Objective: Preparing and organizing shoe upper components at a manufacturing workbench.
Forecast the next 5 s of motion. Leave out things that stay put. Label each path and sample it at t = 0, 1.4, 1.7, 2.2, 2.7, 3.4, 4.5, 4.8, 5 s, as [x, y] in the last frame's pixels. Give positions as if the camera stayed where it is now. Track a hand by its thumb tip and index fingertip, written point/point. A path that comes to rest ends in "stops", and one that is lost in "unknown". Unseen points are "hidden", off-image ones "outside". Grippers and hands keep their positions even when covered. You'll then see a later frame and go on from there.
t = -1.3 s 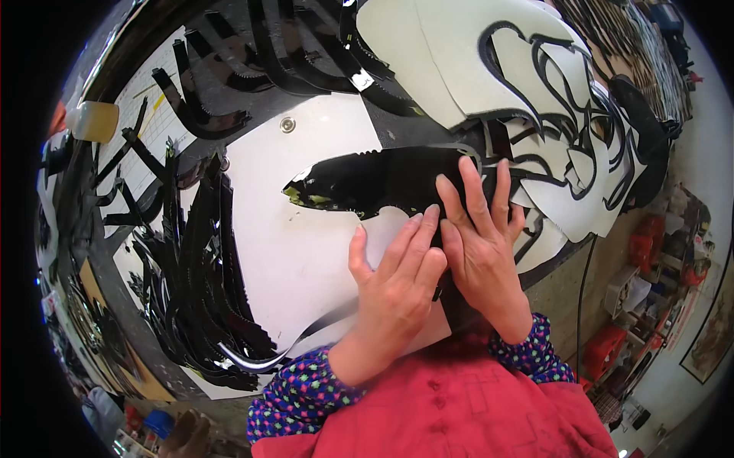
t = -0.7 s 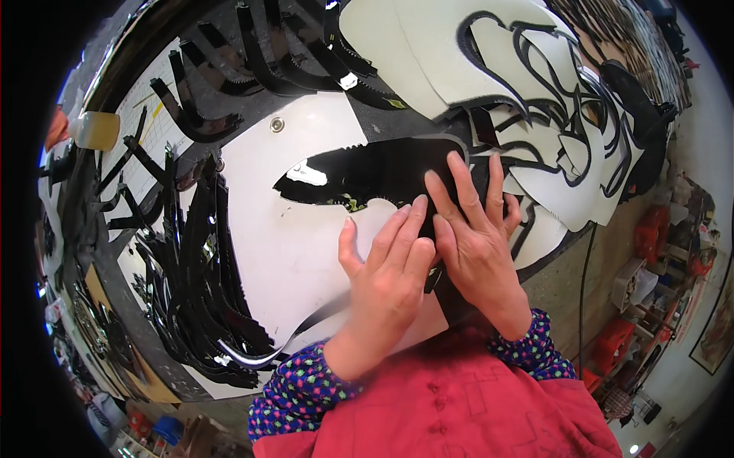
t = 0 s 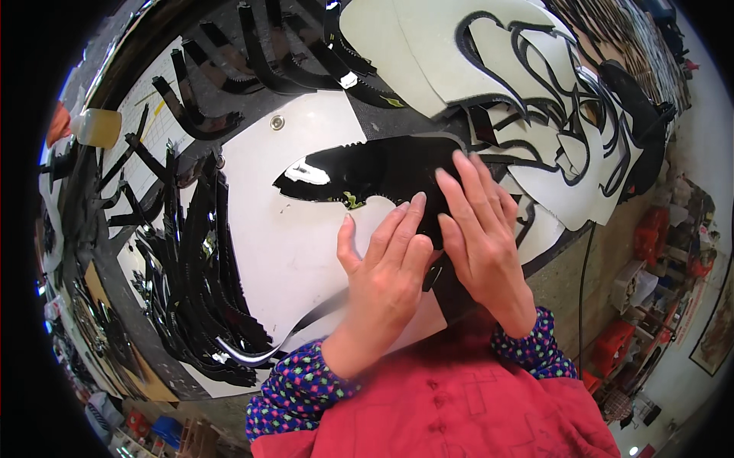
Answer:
glossy black shoe upper with long strap: [404, 169] [424, 181] [421, 171] [416, 222] [394, 259] [414, 199] [403, 231] [415, 220] [410, 226]
left hand: [427, 252]/[422, 248] [454, 317]/[482, 299] [459, 240]/[436, 182] [478, 280]/[456, 249] [463, 275]/[463, 237] [448, 260]/[435, 234] [470, 251]/[373, 202] [443, 234]/[402, 185] [420, 238]/[426, 236]
right hand: [442, 218]/[439, 176] [535, 228]/[512, 241] [547, 233]/[519, 252] [545, 247]/[523, 257] [548, 241]/[527, 251] [439, 182]/[461, 163] [495, 252]/[452, 214] [490, 270]/[456, 214] [483, 222]/[465, 182]

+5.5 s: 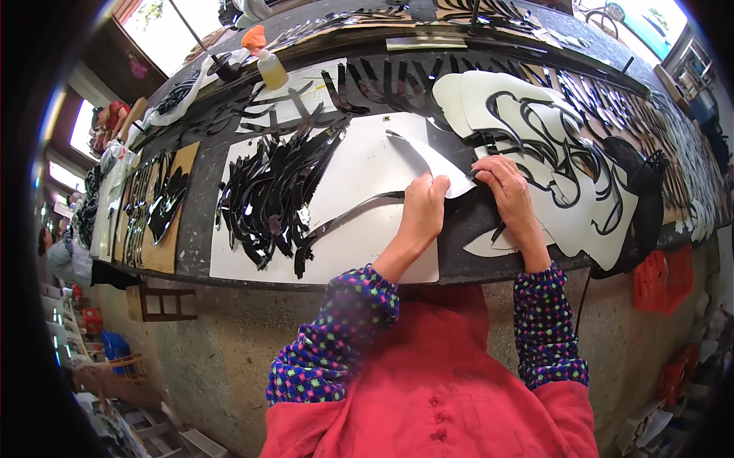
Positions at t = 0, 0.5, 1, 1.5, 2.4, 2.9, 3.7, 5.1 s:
glossy black shoe upper with long strap: [440, 168] [415, 186] [339, 232] [101, 154] [181, 191] stops
black shoe upper panel with white backing: hidden hidden hidden hidden hidden [537, 200] [508, 203] [460, 177]
curved glossy black strip: hidden hidden hidden hidden hidden hidden [304, 166] [329, 206]
left hand: [439, 177]/[436, 194] [403, 191]/[404, 212] [332, 277]/[359, 246] [85, 148]/[90, 145] [167, 224]/[173, 211] [182, 205]/[186, 192] [315, 181]/[310, 169] [367, 229]/[381, 212]
right hand: [478, 174]/[478, 167] [485, 177]/[482, 157] [380, 312]/[358, 285] [413, 234]/[407, 230] [386, 193]/[383, 185] [544, 218]/[558, 203] [519, 152]/[515, 139] [421, 213]/[424, 212]

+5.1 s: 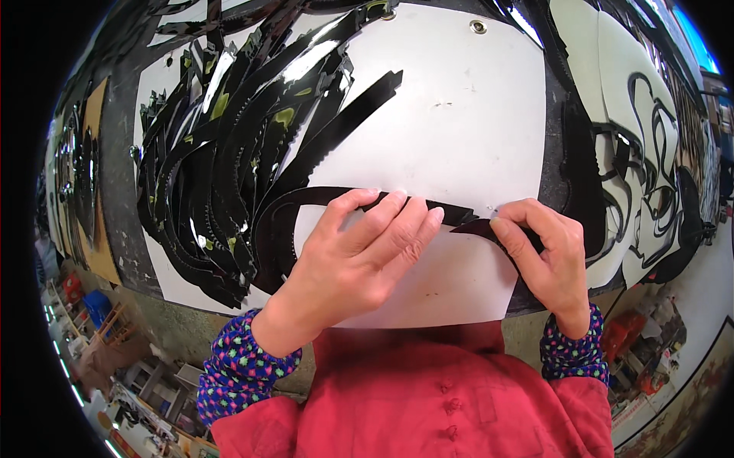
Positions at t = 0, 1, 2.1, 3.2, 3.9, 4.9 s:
black shoe upper panel with white backing: [583, 189] [595, 167] [592, 163] [580, 174] [542, 348] [543, 295]
left hand: [396, 241]/[427, 214] [398, 233]/[430, 205] [395, 236]/[429, 209] [409, 235]/[459, 200] [353, 246]/[399, 217] [327, 237]/[354, 197]
right hand: [499, 225]/[503, 222] [499, 214]/[504, 217] [495, 209]/[504, 215] [495, 215]/[514, 215] [489, 220]/[508, 216] [553, 170]/[588, 141]

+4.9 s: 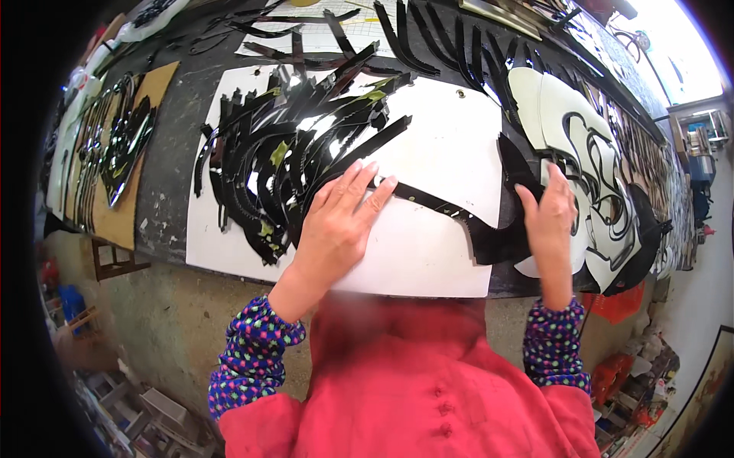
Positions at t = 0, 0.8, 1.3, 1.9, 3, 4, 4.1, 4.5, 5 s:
black shoe upper panel with white backing: [515, 212] [672, 263] [353, 87] [126, 147] [125, 137] stops
black shoe upper panel with white backing: hidden hidden hidden hidden [647, 222] [554, 323] [550, 316] [539, 279] [519, 287]
white-backed shoe panel with black edging: hidden hidden hidden hidden hidden [555, 192] [570, 184] [604, 158] [582, 127]
left hand: [364, 210]/[391, 179] [493, 310]/[480, 188] [314, 24]/outside [121, 174]/[125, 158] [505, 218]/[536, 218] [588, 150]/[577, 156] [596, 138]/[579, 151] [609, 132]/[606, 138] [492, 150]/[476, 141]
right hand: [521, 183]/[544, 161] [705, 222]/[694, 188] [578, 130]/[555, 96] [517, 185]/[510, 176] [644, 226]/[649, 227] [616, 266]/[623, 251] [626, 250]/[630, 234] [597, 228]/[585, 231] [560, 213]/[572, 207]

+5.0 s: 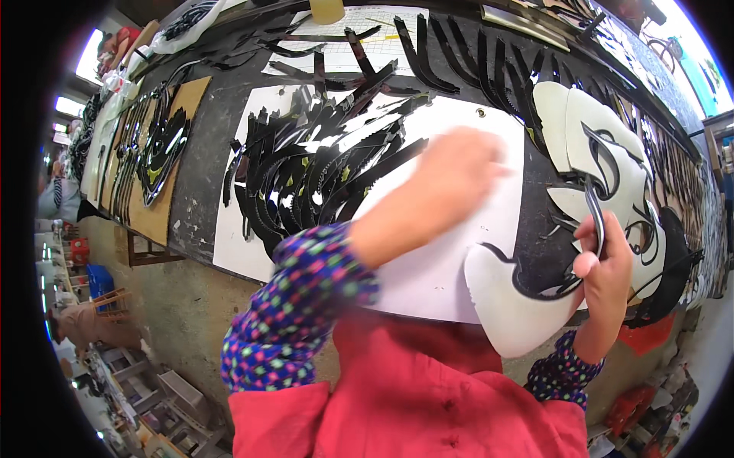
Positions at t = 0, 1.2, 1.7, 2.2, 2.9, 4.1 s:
black shoe upper panel with white backing: [516, 315] [517, 176] [516, 172] stops
left hand: [503, 174]/[490, 164] [397, 237]/[422, 221] [404, 235]/[422, 216] stops
right hand: [563, 244]/[582, 236] [479, 262]/[483, 247] [463, 226]/[466, 222] [466, 228]/[470, 223] [466, 220]/[469, 216] [466, 222]/[469, 217]

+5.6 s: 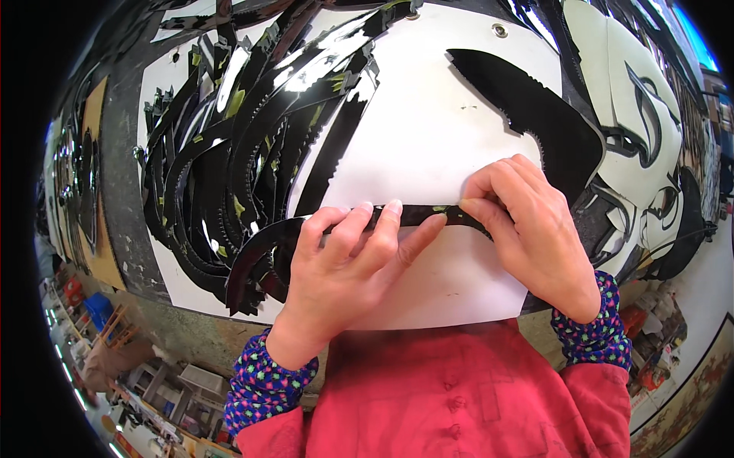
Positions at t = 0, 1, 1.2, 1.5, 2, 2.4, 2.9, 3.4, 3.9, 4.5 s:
black shoe upper panel with white backing: [562, 135] [563, 156] [564, 155] [564, 161] [551, 179] [553, 186] [548, 176] [550, 181] [565, 172] [532, 130]
curved glossy black strip: [292, 228] [293, 242] [293, 242] [275, 248] [281, 238] [282, 238] [283, 237] [285, 232] [275, 229] [274, 248]
left hand: [399, 234]/[416, 216] [410, 270]/[434, 232] [412, 255]/[428, 217] [365, 263]/[393, 227] [352, 269]/[380, 230] [355, 266]/[380, 232] [365, 269]/[379, 233] [361, 264]/[377, 230] [345, 253]/[375, 225] [421, 263]/[442, 230]
right hand: [477, 204]/[484, 200] [466, 216]/[475, 215] [477, 213]/[481, 207] [497, 200]/[486, 180] [403, 151]/[383, 91] [424, 142]/[414, 107] [426, 231]/[438, 221] [417, 234]/[434, 221] [418, 184]/[436, 161] [538, 114]/[564, 78]

